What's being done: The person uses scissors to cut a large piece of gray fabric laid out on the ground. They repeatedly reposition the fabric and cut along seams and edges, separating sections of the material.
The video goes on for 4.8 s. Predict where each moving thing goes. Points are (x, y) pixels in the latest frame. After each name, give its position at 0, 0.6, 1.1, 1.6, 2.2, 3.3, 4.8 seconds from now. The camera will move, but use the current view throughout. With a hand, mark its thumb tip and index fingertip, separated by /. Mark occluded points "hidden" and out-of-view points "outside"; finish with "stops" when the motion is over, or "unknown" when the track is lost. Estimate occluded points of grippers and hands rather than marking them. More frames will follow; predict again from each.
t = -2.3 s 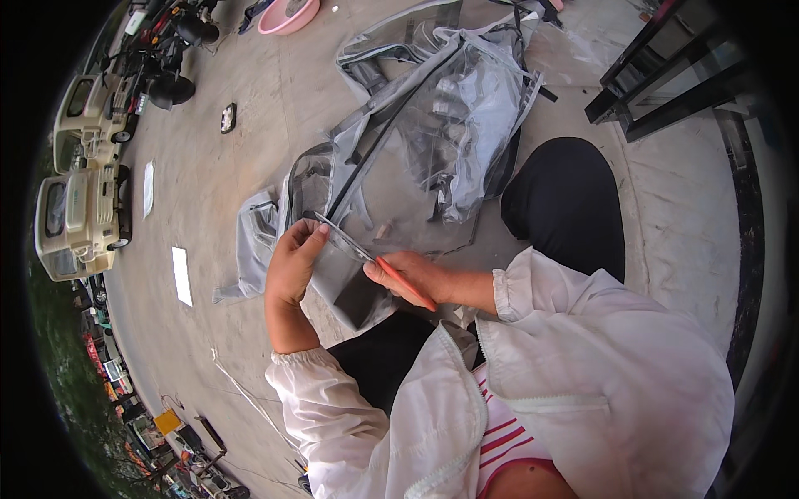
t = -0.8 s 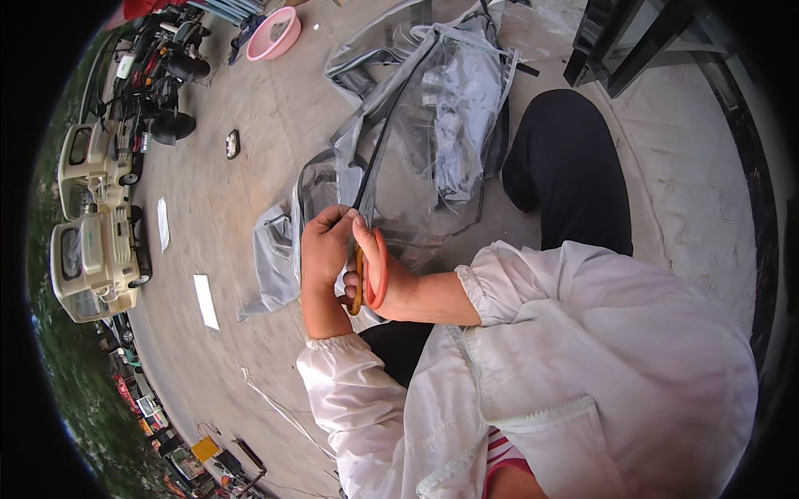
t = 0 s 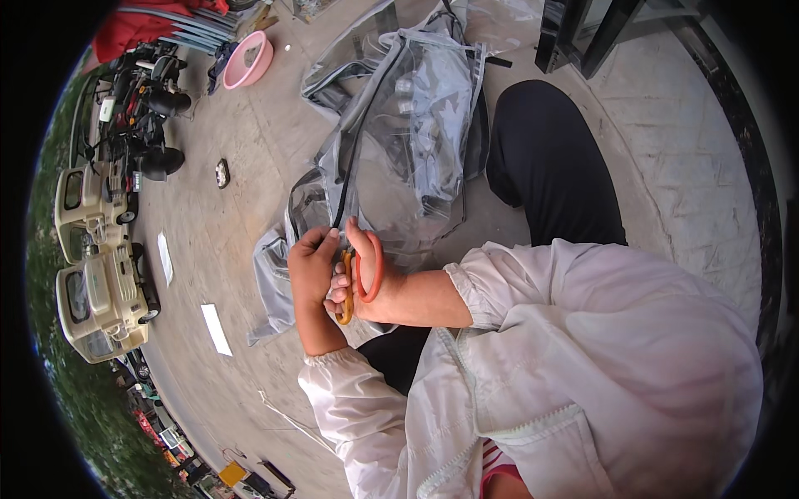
orange-handled scissors: (360, 264) (368, 281) (362, 285) (367, 261) (369, 252) (373, 240) (396, 206)
gray fabric cover with black trim: (343, 168) (335, 175) (335, 178) (337, 173) (339, 173) (344, 166) (381, 127)
left hand: (335, 234)/(338, 240) (326, 234)/(330, 240) (331, 229)/(336, 238) (341, 220)/(344, 230) (344, 223)/(346, 232) (337, 233)/(338, 242) (378, 169)/(377, 180)
right hand: (356, 218)/(345, 269) (356, 237)/(353, 291) (347, 241)/(349, 295) (360, 220)/(360, 273) (364, 213)/(354, 261) (370, 201)/(359, 247) (395, 180)/(382, 222)

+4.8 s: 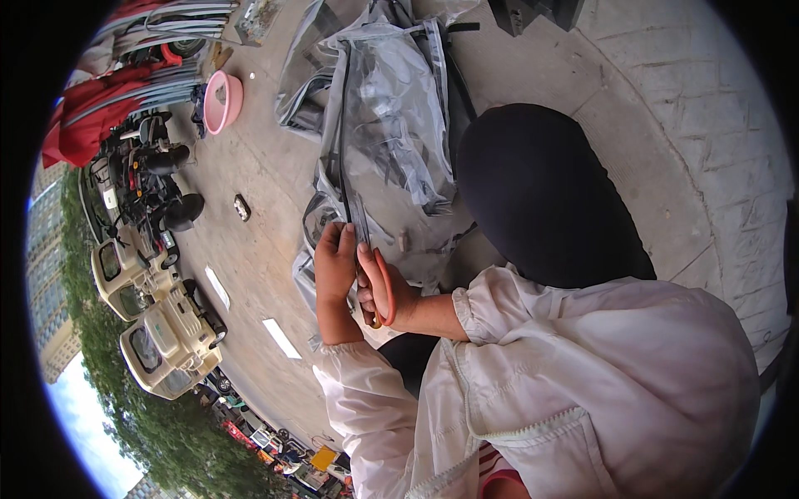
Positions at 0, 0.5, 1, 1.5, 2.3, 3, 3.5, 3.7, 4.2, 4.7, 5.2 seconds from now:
orange-handled scissors: (373, 267) (369, 270) (367, 254) (372, 256) (375, 251) (375, 255) (365, 252) (366, 255) (369, 247) (372, 239) (371, 246)
left hand: (351, 226)/(354, 235) (346, 239)/(350, 249) (343, 245)/(346, 255) (331, 205)/(336, 209) (357, 193)/(361, 208) (339, 201)/(352, 206) (331, 198)/(339, 208) (331, 196)/(340, 207) (337, 207)/(347, 218) (337, 211)/(346, 226) (323, 212)/(335, 218)
right hand: (363, 245)/(366, 283) (359, 236)/(361, 278) (360, 223)/(357, 262) (359, 232)/(365, 268) (369, 222)/(354, 256) (363, 231)/(353, 255) (356, 224)/(355, 266) (354, 230)/(357, 270) (361, 218)/(355, 258) (370, 203)/(355, 247) (359, 216)/(363, 257)

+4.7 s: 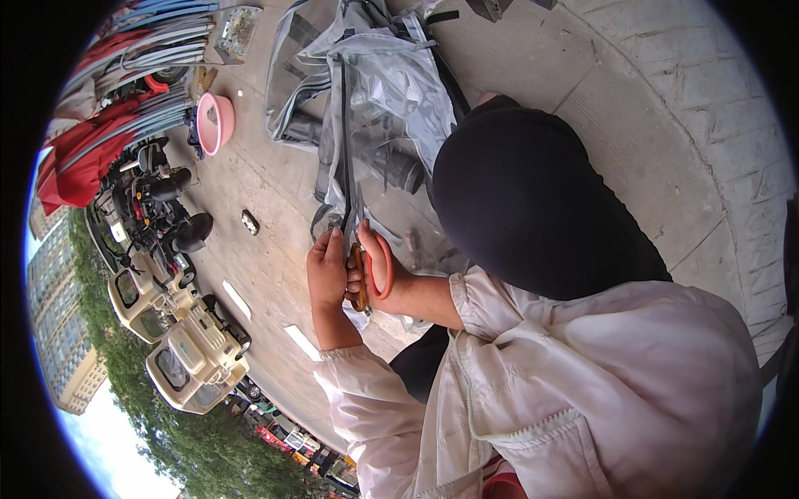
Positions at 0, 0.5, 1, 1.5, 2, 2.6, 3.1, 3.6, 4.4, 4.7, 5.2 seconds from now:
orange-handled scissors: (372, 256) (373, 263) (370, 264) (368, 260) (369, 245) (369, 236) (370, 227) (377, 194) (384, 179) (380, 181) (389, 166)
gray fabric cover with black trim: (338, 187) (337, 189) (337, 182) (336, 191) (339, 191) (336, 189) (338, 189) (341, 192) (341, 197) (339, 205) (340, 213)
left hand: (336, 231)/(347, 245) (322, 232)/(336, 235) (338, 197)/(339, 211) (327, 225)/(340, 241) (334, 226)/(348, 236) (330, 229)/(341, 243) (331, 240)/(343, 253) (335, 251)/(344, 269) (339, 267)/(348, 286) (339, 277)/(348, 296) (353, 292)/(360, 311)
right hand: (366, 221)/(357, 266) (356, 235)/(367, 273) (355, 243)/(351, 275) (358, 228)/(355, 271) (355, 215)/(351, 256) (360, 210)/(362, 252) (365, 196)/(363, 238) (368, 174)/(368, 215) (378, 153)/(378, 193) (370, 157)/(378, 194) (378, 144)/(386, 181)

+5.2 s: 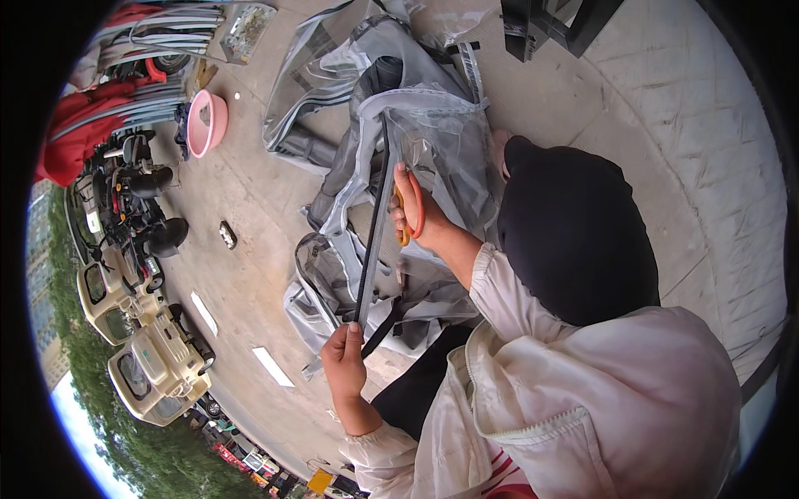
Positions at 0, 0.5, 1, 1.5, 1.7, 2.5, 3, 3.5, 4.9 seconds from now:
orange-handled scissors: (406, 190) (407, 183) (398, 186) (360, 266) (390, 248) (465, 309) (395, 327) (390, 342) (473, 210)
gray fabric cover with black trim: (347, 233) (338, 241) (334, 246) (326, 284) (320, 295) (342, 314) (336, 331) (320, 357) (365, 254)
clear plastic sheet: hidden hidden hidden (403, 268) (382, 266) (421, 282) (410, 294) (416, 291) (443, 269)
left hand: (355, 321)/(360, 341) (351, 334)/(356, 353) (324, 347)/(334, 363) (230, 380)/(233, 375) (204, 371)/(208, 368) (251, 341)/(258, 340) (297, 409)/(298, 410) (355, 336)/(356, 332) (308, 472)/(314, 469)
right hand: (398, 165)/(399, 205) (398, 160)/(404, 198) (383, 173)/(401, 206) (343, 266)/(386, 273) (376, 276)/(433, 253) (446, 316)/(486, 318) (380, 328)/(420, 329) (374, 352)/(416, 342) (459, 240)/(473, 213)

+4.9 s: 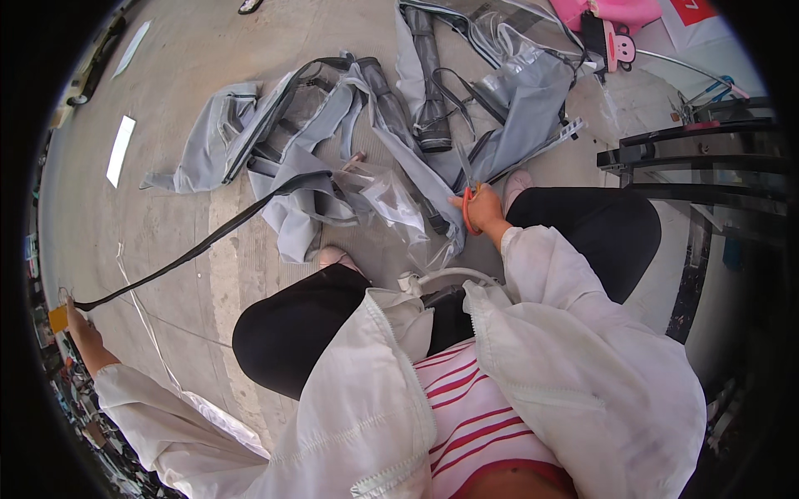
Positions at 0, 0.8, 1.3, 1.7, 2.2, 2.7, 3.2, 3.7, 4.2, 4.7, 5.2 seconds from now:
orange-handled scissors: (469, 191) (501, 58) (573, 245) (537, 230) (518, 237) (507, 242) (504, 277) (485, 273) (476, 273) (470, 263) (463, 259)
gray fabric cover with black trim: (312, 143) (325, 139) (313, 143) (292, 158) (258, 166) (257, 176) (291, 177) (307, 167) (314, 168) (273, 182) (265, 185)
clear plastic sheet: (393, 210) (399, 187) (400, 196) (402, 196) (455, 169) (452, 180) (404, 242) (401, 249) (406, 257) (409, 247) (406, 244)
left hand: (62, 319)/(68, 321) (391, 136)/(396, 148) (382, 135)/(387, 145) (396, 143)/(401, 155) (410, 149)/(408, 155) (412, 164)/(410, 162) (395, 210)/(391, 226) (386, 215)/(403, 225) (387, 223)/(403, 231) (388, 221)/(406, 235) (382, 223)/(403, 235)
right hand: (439, 199)/(461, 194) (477, 56)/(479, 77) (573, 263)/(583, 267) (533, 246)/(555, 252) (518, 225)/(526, 258) (505, 222)/(509, 261) (490, 249)/(510, 287) (473, 257)/(486, 294) (464, 255)/(475, 289) (455, 245)/(471, 276) (446, 240)/(463, 271)

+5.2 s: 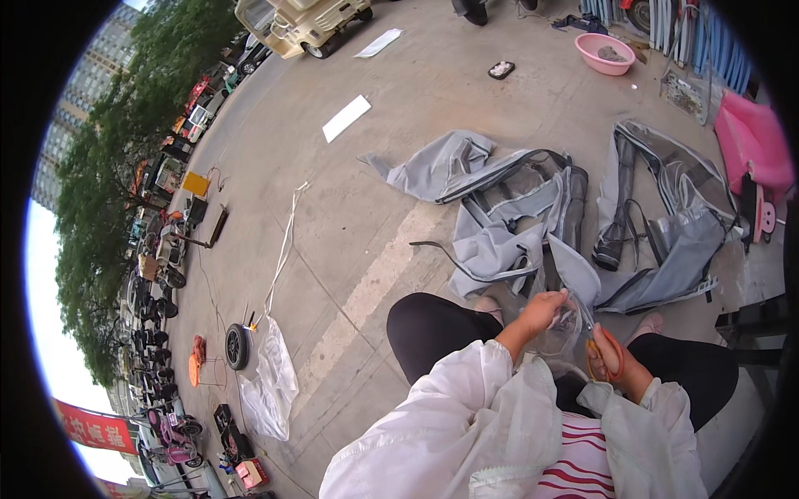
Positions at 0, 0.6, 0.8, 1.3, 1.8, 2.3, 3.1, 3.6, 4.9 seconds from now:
orange-handled scissors: (601, 344) (587, 348) (590, 341) (580, 326) (614, 296) (603, 312) stops
gray fabric cover with black trim: (512, 215) (529, 218) (533, 219) (534, 221) (539, 230) stops
clear plastic sheet: (563, 328) (550, 337) (546, 339) (539, 335) (552, 277) (589, 115) (598, 206) (608, 222) hidden
left hand: (564, 289)/(571, 308) (554, 299)/(562, 301) (549, 300)/(557, 302) (541, 301)/(549, 301) (515, 231)/(521, 220) outside (524, 220)/(527, 224) (530, 192)/(536, 189) (519, 180)/(517, 179)
right hand: (598, 322)/(595, 354) (591, 327)/(587, 365) (595, 317)/(590, 358) (590, 301)/(575, 344) (615, 279)/(606, 306) (651, 241)/(631, 246) (680, 178)/(667, 191) (662, 234)/(682, 210) (740, 203)/(728, 204)

